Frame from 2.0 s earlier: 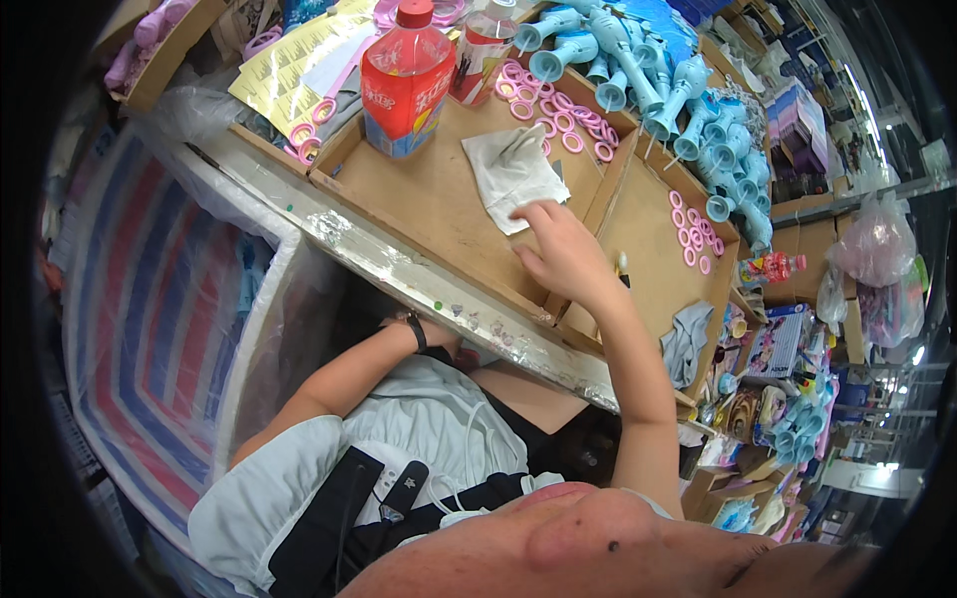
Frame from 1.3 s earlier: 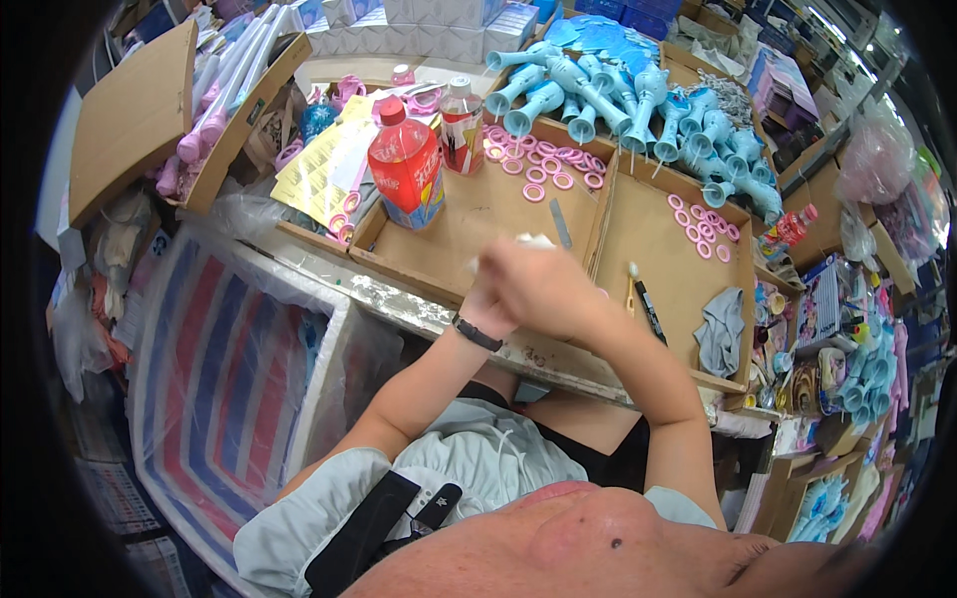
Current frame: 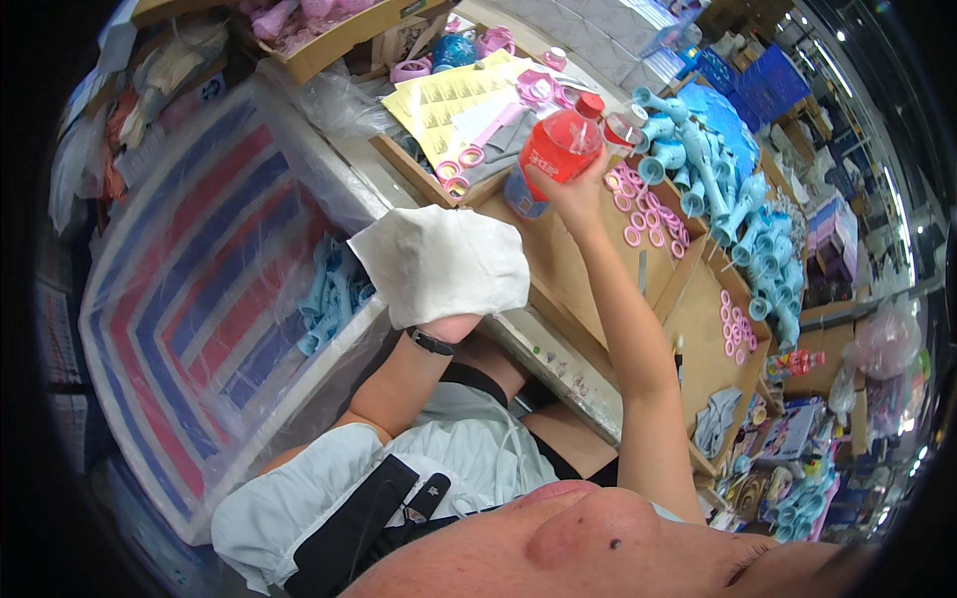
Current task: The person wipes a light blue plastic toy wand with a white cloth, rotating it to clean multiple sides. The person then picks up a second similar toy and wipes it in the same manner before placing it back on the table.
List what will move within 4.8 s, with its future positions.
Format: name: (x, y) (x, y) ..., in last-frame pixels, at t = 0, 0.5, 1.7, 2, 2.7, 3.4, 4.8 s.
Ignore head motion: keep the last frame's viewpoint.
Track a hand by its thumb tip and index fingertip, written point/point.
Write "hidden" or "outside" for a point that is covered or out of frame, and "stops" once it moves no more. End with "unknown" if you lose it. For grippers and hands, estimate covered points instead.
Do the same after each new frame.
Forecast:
white cloth: (443, 263) (439, 261) (444, 263) (265, 284) (335, 259) (240, 241) (468, 304)
light blue toy wand: hidden hidden hidden hidden hidden (274, 247) (550, 376)
left hand: (496, 254)/(494, 237) (500, 244)/(488, 223) (419, 230)/(457, 225) (231, 262)/(259, 247) (340, 244)/(335, 243) (234, 192)/(270, 186) (527, 300)/(579, 309)
right hand: (530, 163)/(589, 133) (568, 202)/(516, 188) (529, 202)/(589, 137) (527, 179)/(587, 143) (636, 254)/(686, 229) (559, 339)/(559, 328) (523, 451)/(521, 426)

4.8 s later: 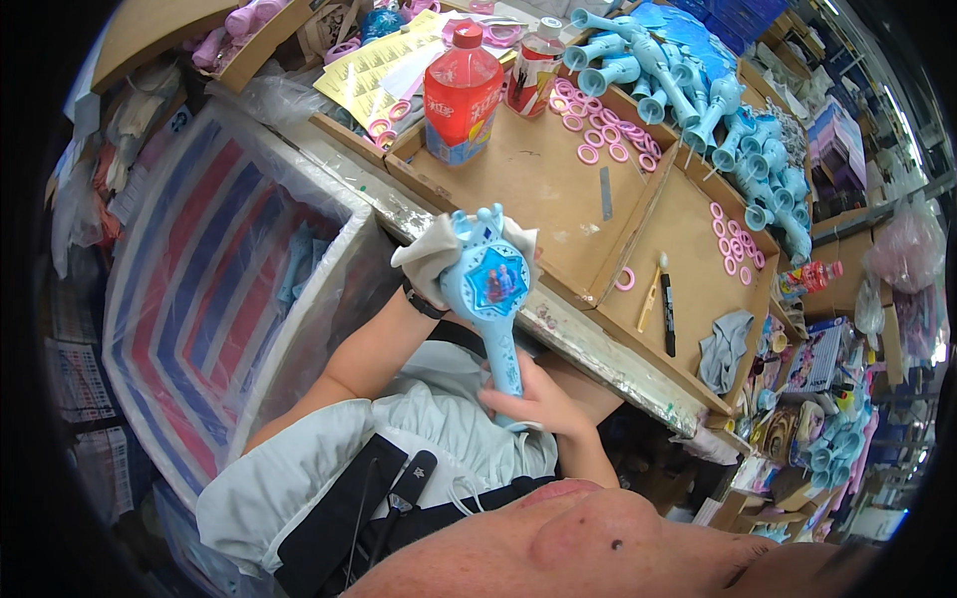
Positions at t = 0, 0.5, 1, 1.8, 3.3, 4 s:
white cloth: (429, 254) (449, 270) (452, 281) (467, 261) (475, 281) (532, 361)
light blue toy wand: (495, 306) (509, 297) (509, 287) (524, 271) (510, 250) (616, 288)
left hand: (443, 225)/(510, 228) (474, 220)/(518, 221) (486, 230)/(509, 213) (488, 209)/(540, 223) (509, 249)/(534, 260) (569, 359)/(577, 359)
right hand: (484, 394)/(487, 369) (504, 363)/(520, 341) (500, 346)/(524, 327) (494, 340)/(520, 326) (484, 345)/(492, 333) (660, 262)/(641, 239)

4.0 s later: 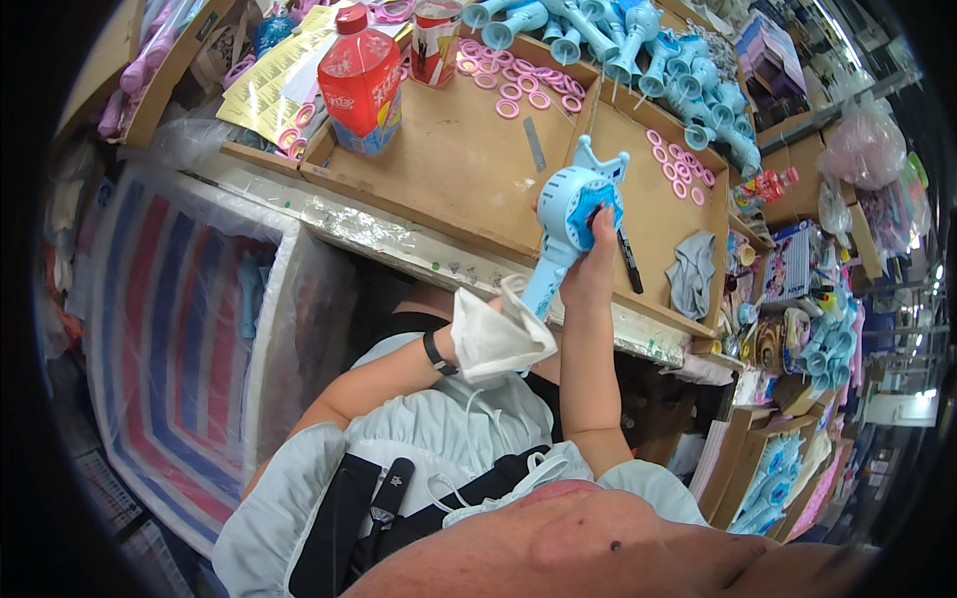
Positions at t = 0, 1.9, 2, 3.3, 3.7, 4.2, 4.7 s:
white cloth: (498, 333) (469, 307) (469, 307) (408, 242) (438, 270) (428, 281) (471, 300)
light blue toy wand: (565, 239) (547, 248) (546, 249) (486, 295) (493, 315) (496, 312) (502, 319)
left hand: (534, 322)/(543, 319) (510, 285)/(524, 320) (511, 287)/(525, 321) (397, 183)/(473, 186) (475, 249)/(500, 270) (481, 254)/(499, 271) (483, 252)/(504, 265)
right hand: (604, 204)/(580, 183) (549, 269)/(528, 236) (545, 271)/(529, 236) (481, 341)/(516, 298) (493, 359)/(526, 321) stops

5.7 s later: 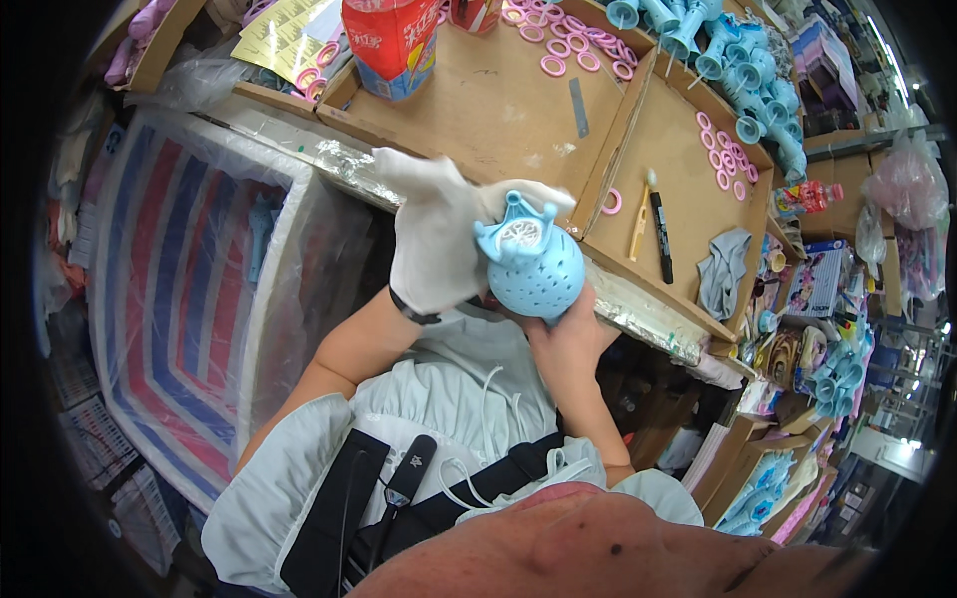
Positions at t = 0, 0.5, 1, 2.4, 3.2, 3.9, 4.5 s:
white cloth: (441, 232) (457, 229) (467, 242) (425, 263) (335, 212) (337, 287) (334, 283)
light blue toy wand: (532, 269) (527, 278) (524, 293) (480, 317) (425, 297) (411, 292) (404, 281)
left hand: (492, 184)/(543, 193) (504, 184)/(533, 210) (510, 173)/(542, 213) (441, 230)/(478, 225) (361, 171)/(377, 164) (373, 208)/(416, 206) (365, 188)/(409, 185)
right hand: (529, 310)/(567, 273) (525, 327)/(551, 281) (505, 335)/(514, 308) (456, 355)/(507, 282) (454, 342)/(479, 311) (424, 360)/(449, 328) (424, 342)/(433, 310)

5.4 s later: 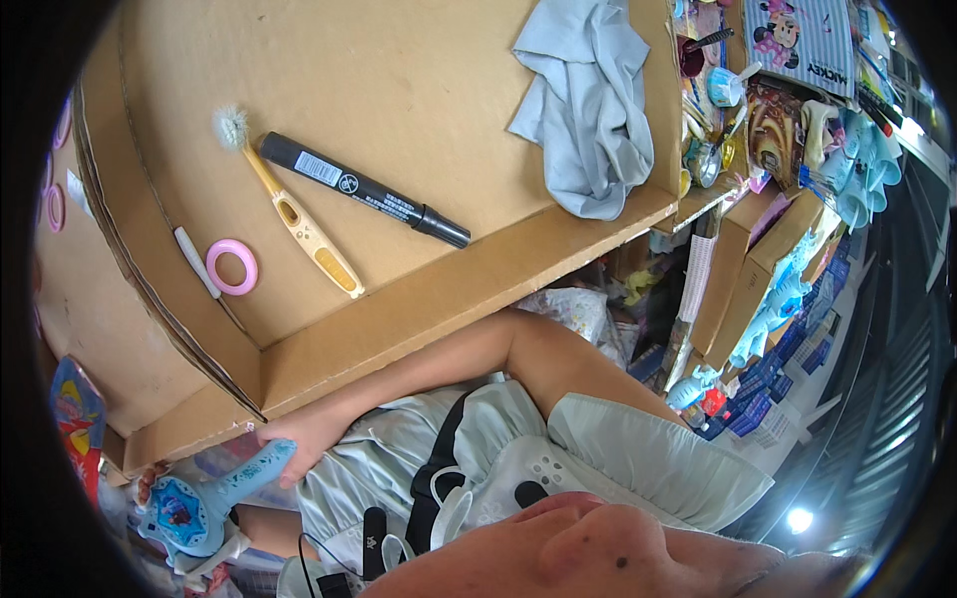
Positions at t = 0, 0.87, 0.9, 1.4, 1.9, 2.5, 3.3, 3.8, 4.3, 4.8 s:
white cloth: (209, 559) (224, 534) (225, 536) (238, 506) (218, 452) (226, 468) (210, 462) (212, 457) (220, 471) (262, 488)
light blue toy wand: (206, 504) (227, 486) (227, 488) (254, 459) (231, 441) (228, 460) (196, 437) (196, 419) (211, 432) (330, 416)
left hand: (138, 468)/(132, 424) (158, 506)/(143, 457) (160, 509)/(145, 460) (189, 493)/(179, 430) (156, 446)/(159, 401) (172, 475)/(180, 418) (156, 461)/(151, 421) (159, 461)/(159, 401) (156, 463)/(157, 436) (289, 490)/(301, 471)
right hand: (287, 489)/(295, 468) (325, 479)/(302, 447) (327, 481)/(303, 449) (343, 460)/(329, 440) (324, 472)/(317, 449) (322, 485)/(305, 460) (326, 428)/(295, 442) (334, 454)/(290, 388) (338, 430)/(302, 415) (331, 380)/(307, 360)

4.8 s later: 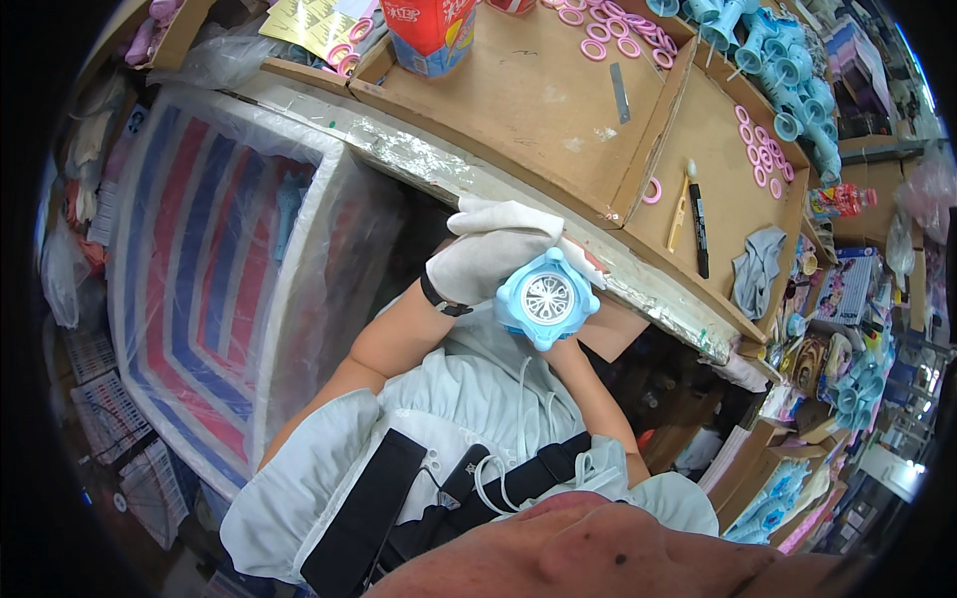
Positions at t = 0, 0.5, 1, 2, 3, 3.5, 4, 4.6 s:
white cloth: (490, 251) (491, 253) (476, 270) (453, 215) (252, 241) (227, 249) (313, 209) (174, 276)
light blue toy wand: (546, 299) (551, 303) (556, 283) (532, 252) (792, 91) (789, 88) hidden hidden
light blue toy wand: hidden hidden hidden hidden hidden (295, 221) (332, 197) (222, 238)
left hand: (561, 263)/(581, 268) (566, 275)/(596, 262) (549, 291)/(577, 238) (519, 211)/(528, 176) (220, 222)/(250, 194) (235, 230)/(241, 240) (318, 193)/(321, 191) (156, 252)/(169, 243)
right hand: (503, 309)/(513, 280) (499, 315)/(508, 287) (531, 299)/(542, 271) (543, 318)/(560, 293) (797, 42)/(792, 49) (794, 71)/(797, 65) (770, 193)/(772, 184) (620, 219)/(613, 207)

